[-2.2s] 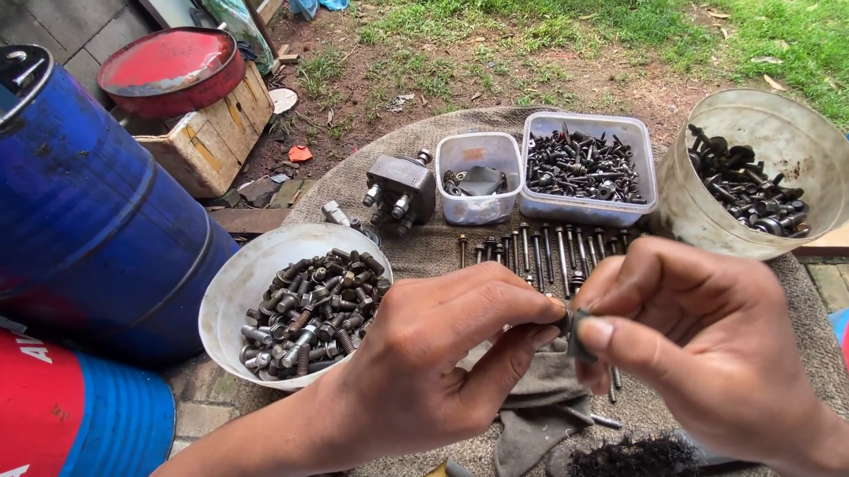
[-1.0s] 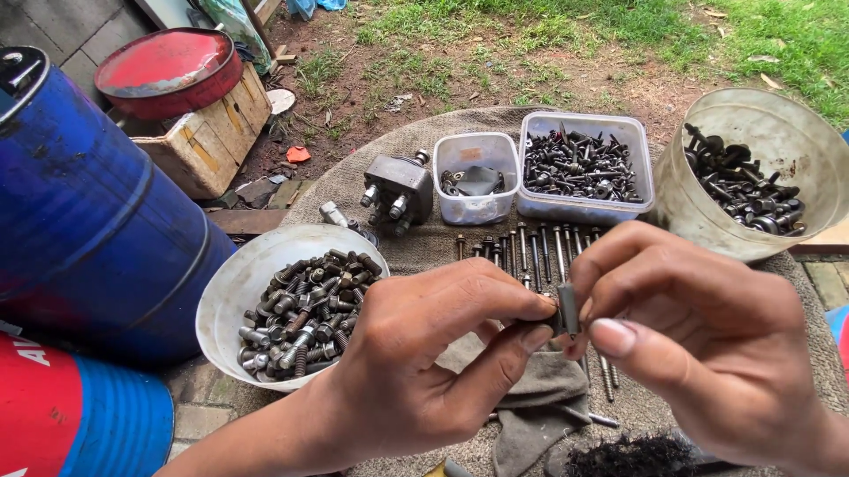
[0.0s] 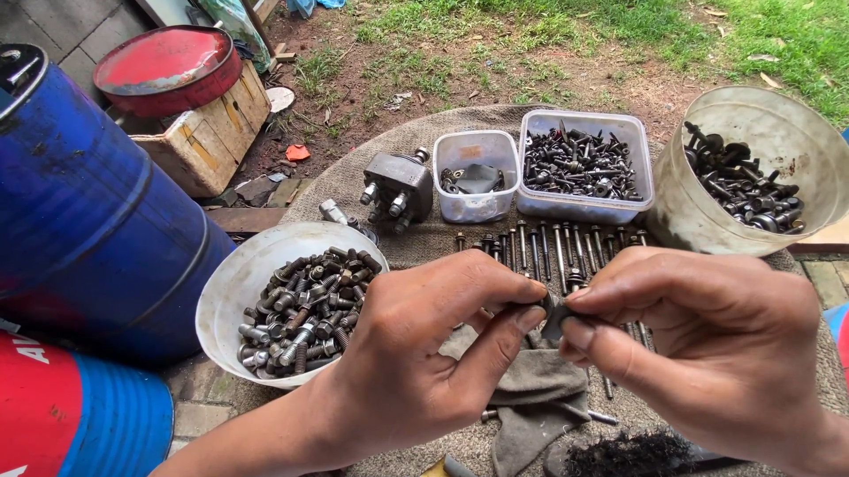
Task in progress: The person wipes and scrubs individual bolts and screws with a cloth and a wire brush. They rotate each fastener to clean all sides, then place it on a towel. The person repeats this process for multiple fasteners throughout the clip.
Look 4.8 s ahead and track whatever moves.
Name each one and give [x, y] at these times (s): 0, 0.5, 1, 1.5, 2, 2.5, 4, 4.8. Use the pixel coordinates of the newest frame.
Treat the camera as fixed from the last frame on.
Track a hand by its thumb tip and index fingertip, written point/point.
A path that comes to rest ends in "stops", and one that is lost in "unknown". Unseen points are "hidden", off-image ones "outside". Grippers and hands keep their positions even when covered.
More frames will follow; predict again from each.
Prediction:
short dark hex-head bolt: [545, 306] [546, 306] [546, 306] [549, 311] [549, 311] [551, 317] [557, 321] [559, 327]
small folded piece of dark sandpaper: [557, 322] [557, 326] [561, 317] [560, 330] [566, 323] [565, 337] [574, 333] [574, 333]
left hand: [537, 318]/[538, 301] [537, 319]/[538, 304] [539, 320]/[540, 305] [538, 324]/[539, 309] [539, 326]/[540, 311] [544, 331]/[543, 314] [544, 332]/[544, 318] [545, 337]/[545, 323]
right hand: [565, 335]/[575, 302] [564, 335]/[574, 305] [576, 328]/[586, 303] [573, 339]/[593, 319] [583, 325]/[594, 314] [581, 337]/[594, 332] [591, 327]/[604, 322] [593, 325]/[606, 325]

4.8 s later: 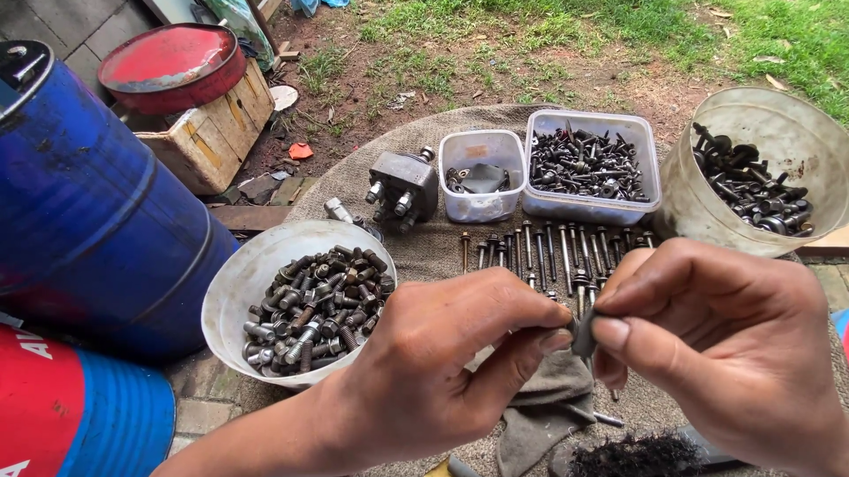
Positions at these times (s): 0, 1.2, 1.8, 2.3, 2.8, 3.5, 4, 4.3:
small folded piece of dark sandpaper: [584, 334] [580, 341] [582, 359] [611, 305] [585, 352] [582, 351] [577, 367] [584, 351]
left hand: [556, 338]/[556, 324] [557, 337]/[549, 326] [563, 351]/[562, 337] [566, 354]/[562, 337] [564, 348]/[556, 336] stops
right hand: [603, 326]/[615, 326] [600, 342]/[608, 329] [598, 361]/[600, 346] [634, 299]/[636, 277] [605, 349]/[607, 336] [602, 351]/[611, 336] [596, 364]/[605, 345] [599, 347]/[647, 315]

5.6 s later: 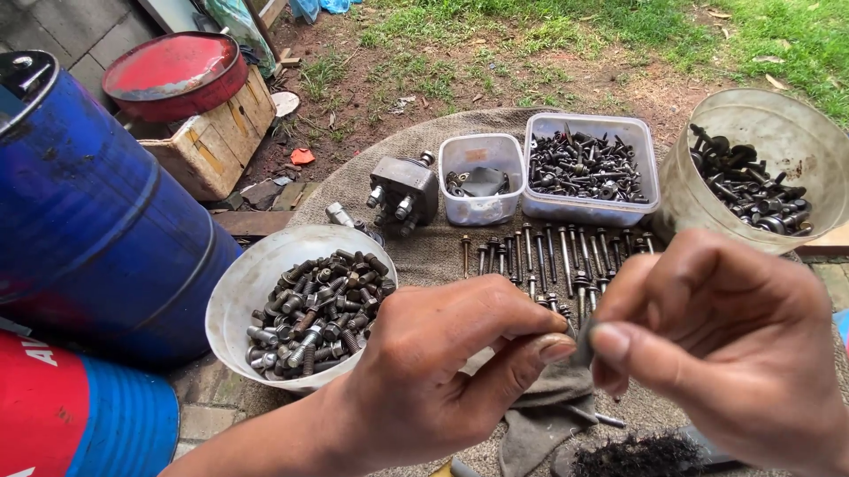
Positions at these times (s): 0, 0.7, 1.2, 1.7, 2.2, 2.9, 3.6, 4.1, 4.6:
short dark hex-head bolt: [569, 331] [568, 329] [570, 334] [572, 336] [571, 332] [571, 332] [566, 320] [568, 321] [566, 312]
small folded piece of dark sandpaper: [584, 343] [583, 348] [586, 346] [576, 365] [584, 347] [581, 352] [585, 329] [585, 337] [601, 289]
left hand: [558, 347]/[554, 332] [556, 346]/[553, 330] [560, 349]/[556, 333] [561, 352]/[556, 337] [556, 350]/[553, 328] [560, 348]/[556, 333] [559, 340]/[546, 324] [560, 343]/[546, 329] [557, 327]/[556, 309]
right hand: [598, 340]/[667, 339] [601, 345]/[640, 335] [603, 339]/[654, 331] [597, 360]/[637, 348] [605, 342]/[651, 334] [600, 347]/[647, 343] [604, 329]/[635, 320] [604, 334]/[639, 326] [642, 313]/[619, 283]

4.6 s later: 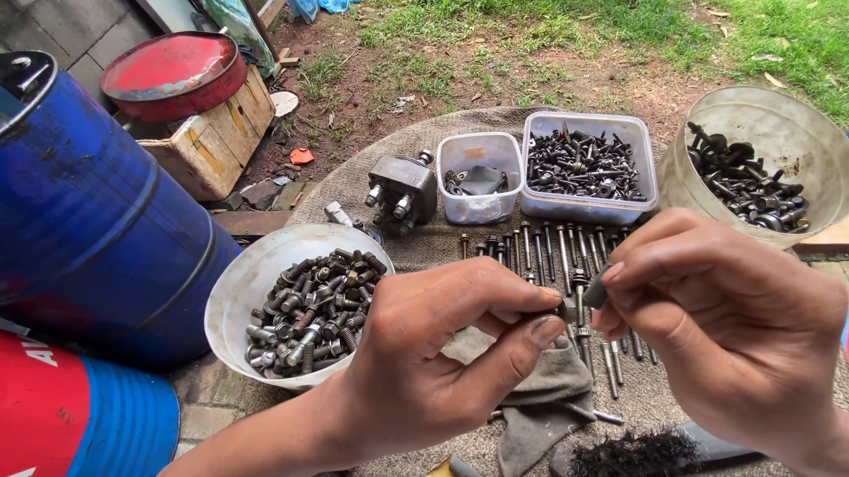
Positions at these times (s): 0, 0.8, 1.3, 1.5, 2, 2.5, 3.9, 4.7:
short dark hex-head bolt: [562, 310] [554, 324] [559, 328] [556, 327] [556, 352] [558, 358] [561, 368] [558, 366]
small folded piece of dark sandpaper: [597, 288] [587, 322] [586, 325] [596, 316] [579, 341] [577, 360] [581, 382] [586, 372]
left hand: [553, 325]/[552, 307] [544, 334]/[549, 312] [554, 339]/[549, 323] [546, 334]/[546, 327] [550, 349]/[550, 343] [549, 360]/[548, 355] [553, 365]/[553, 370] [557, 376]/[545, 373]
right hand: [638, 312]/[615, 281] [571, 336]/[560, 307] [568, 346]/[571, 310] [600, 330]/[594, 295] [599, 350]/[599, 325] [594, 366]/[597, 345] [584, 374]/[604, 377] [596, 363]/[602, 356]

